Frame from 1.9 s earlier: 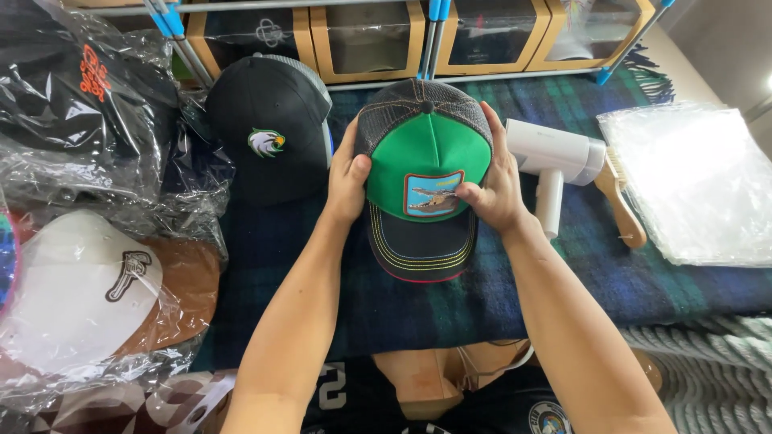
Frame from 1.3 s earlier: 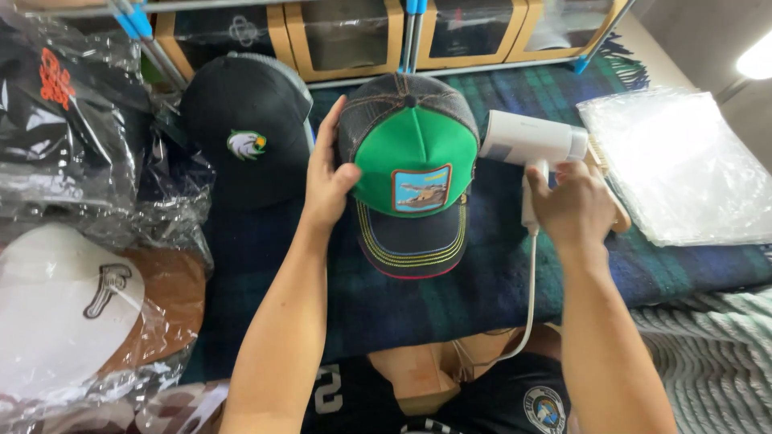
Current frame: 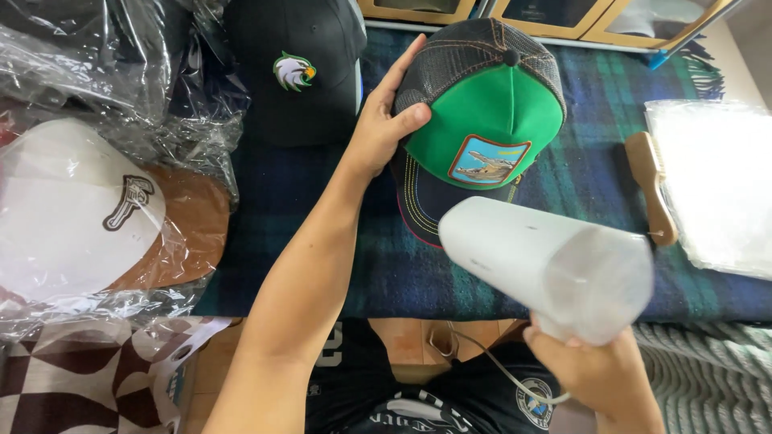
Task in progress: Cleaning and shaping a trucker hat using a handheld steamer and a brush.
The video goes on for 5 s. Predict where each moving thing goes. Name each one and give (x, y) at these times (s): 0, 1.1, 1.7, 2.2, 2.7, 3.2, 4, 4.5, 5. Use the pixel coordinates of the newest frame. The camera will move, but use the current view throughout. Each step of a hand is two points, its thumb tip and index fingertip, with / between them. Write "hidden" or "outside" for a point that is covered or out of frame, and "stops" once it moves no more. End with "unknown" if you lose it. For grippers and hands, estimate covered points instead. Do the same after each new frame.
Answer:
white handheld steamer: (552, 268) (594, 239) (601, 236) (603, 237) (605, 236) (616, 224) (567, 277) (440, 258) (594, 249)
left hand: (427, 109)/(422, 39) (421, 109)/(420, 45) (421, 107)/(420, 46) (421, 109)/(420, 48) (419, 115)/(417, 51) stops
right hand: (532, 325)/(532, 326) (556, 299)/(563, 274) (573, 310)/(565, 319) (570, 307)/(566, 318) (572, 308)/(567, 318) (580, 296)/(569, 280) (542, 340)/(536, 334) (450, 327)/(471, 278) (565, 308)/(573, 338)

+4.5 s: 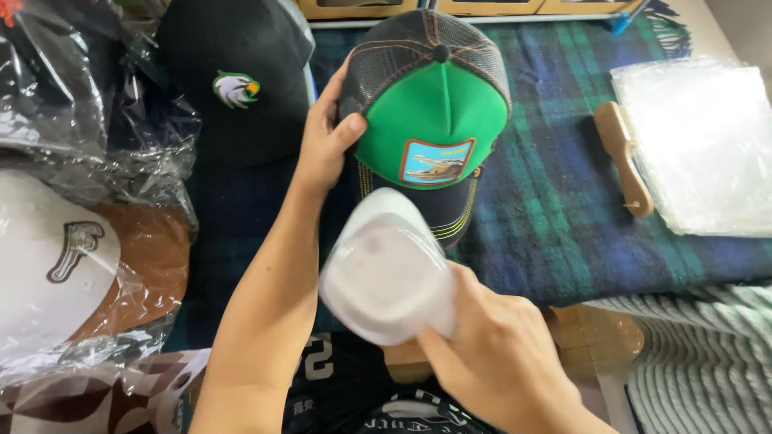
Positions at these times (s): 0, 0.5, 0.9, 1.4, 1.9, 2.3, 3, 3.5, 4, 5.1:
white handheld steamer: (388, 268) (558, 232) (374, 273) (614, 183) (547, 101) stops
wooden bristle brush: (622, 154) (622, 154) (622, 154) (622, 154) (622, 154) (606, 123) (544, 168) (429, 176) (424, 167) (406, 219)
left hand: (359, 119)/(357, 54) (360, 118)/(355, 54) (357, 118)/(356, 57) (338, 105)/(357, 53) (350, 91)/(369, 62) (338, 95)/(372, 71) (357, 112)/(354, 46) (363, 110)/(358, 46) (362, 107)/(357, 45) (365, 109)/(359, 52)
right hand: (425, 329)/(442, 275) (547, 291)/(558, 321) (410, 325)/(420, 279) (576, 249)/(594, 247) (530, 154)/(552, 122) (586, 151)/(611, 129) (596, 152)/(590, 190) (494, 177)/(504, 194) (486, 178)/(502, 202) (473, 219)/(474, 243)

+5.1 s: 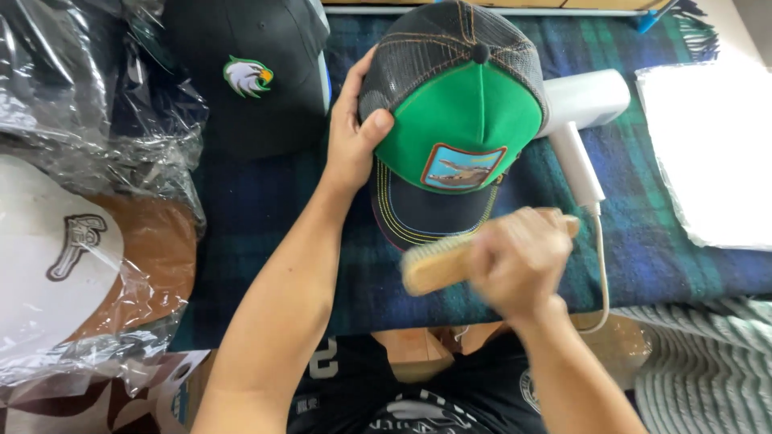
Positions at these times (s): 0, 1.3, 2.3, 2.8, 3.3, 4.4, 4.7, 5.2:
wooden bristle brush: (452, 260) (451, 238) (591, 214) (526, 245) (549, 185) (448, 255) (687, 183) (606, 221)
left hand: (386, 113)/(380, 50) (384, 109)/(380, 51) (378, 112)/(381, 57) (380, 111)/(382, 59) (384, 116)/(380, 58) (352, 103)/(383, 55) (364, 105)/(385, 60) (373, 108)/(385, 59)
right hand: (492, 232)/(491, 257) (522, 199)/(520, 217) (548, 181)/(538, 194) (495, 217)/(495, 235) (579, 199)/(598, 202) (423, 259)/(432, 256) (604, 194)/(613, 167) (490, 243)/(490, 227)

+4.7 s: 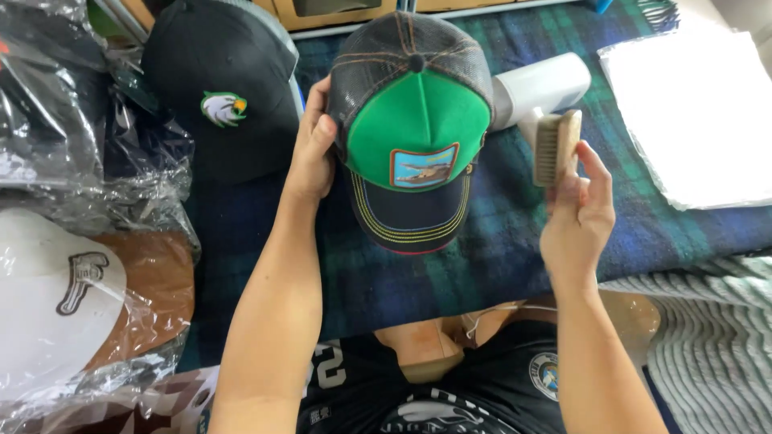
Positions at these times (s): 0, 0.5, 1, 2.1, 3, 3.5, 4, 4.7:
wooden bristle brush: (560, 154) (460, 208) (511, 129) (444, 25) (519, 133) (501, 137) (510, 165) (431, 245)
right hand: (573, 175)/(578, 148) (467, 235)/(467, 220) (520, 153)/(530, 126) (477, 52)/(471, 4) (537, 148)/(539, 126) (522, 149)/(519, 131) (534, 170)/(525, 158) (439, 271)/(448, 271)

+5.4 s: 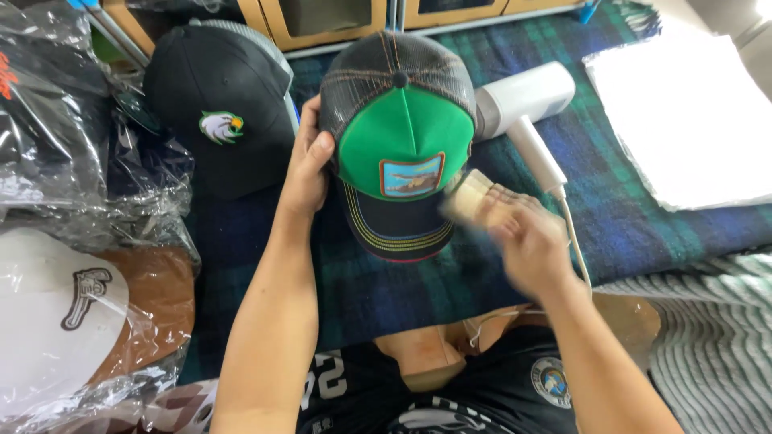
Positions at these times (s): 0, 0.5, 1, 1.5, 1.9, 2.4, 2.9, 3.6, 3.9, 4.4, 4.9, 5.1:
wooden bristle brush: (480, 203) (443, 204) (445, 161) (378, 206) (340, 209) (378, 126) (488, 72) (474, 59) (469, 82) (502, 110) (479, 186) (453, 215)
left hand: (326, 134)/(332, 92) (332, 133)/(334, 87) (334, 134)/(337, 91) (332, 133)/(336, 91) (245, 117)/(339, 87) (252, 116)/(341, 87) (335, 108)/(326, 43) (370, 51)/(371, 34) (366, 47)/(368, 42) (360, 51)/(374, 54) (345, 54)/(363, 64) (341, 55)/(362, 69)
right hand: (487, 214)/(496, 223) (450, 219)/(445, 212) (459, 182)/(460, 166) (383, 227)/(382, 208) (357, 231)/(333, 206) (399, 162)/(401, 107) (511, 73)/(494, 49) (500, 55)/(475, 83) (488, 109)/(490, 65) (512, 140)/(520, 100) (480, 194)/(491, 170) (457, 225)/(470, 196)

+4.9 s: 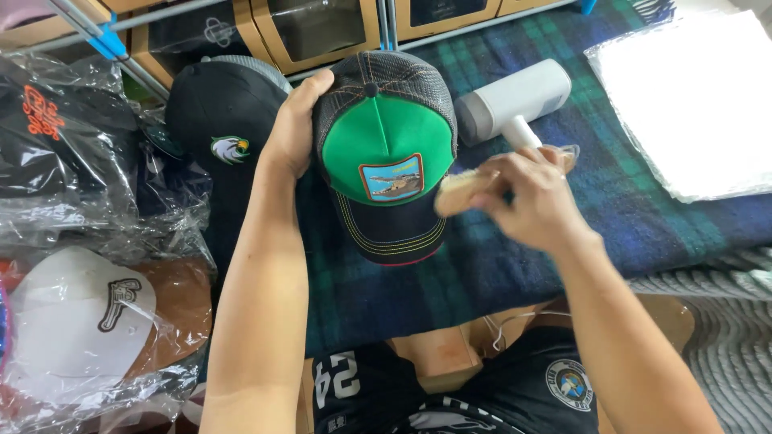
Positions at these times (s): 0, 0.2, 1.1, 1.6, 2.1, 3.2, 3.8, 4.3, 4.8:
wooden bristle brush: (473, 188) (444, 219) (368, 266) (426, 245) (473, 205) (459, 253) (428, 191) (410, 120) (341, 143)
left hand: (327, 74)/(349, 81) (324, 75)/(349, 85) (306, 105)/(344, 100) (307, 106)/(342, 91) stops
right hand: (474, 196)/(484, 172) (448, 229)/(460, 199) (358, 270)/(363, 269) (422, 256)/(440, 231) (480, 219)/(492, 204) (458, 267)/(465, 245) (431, 195)/(439, 193) (424, 126)/(440, 111) (330, 158)/(376, 127)

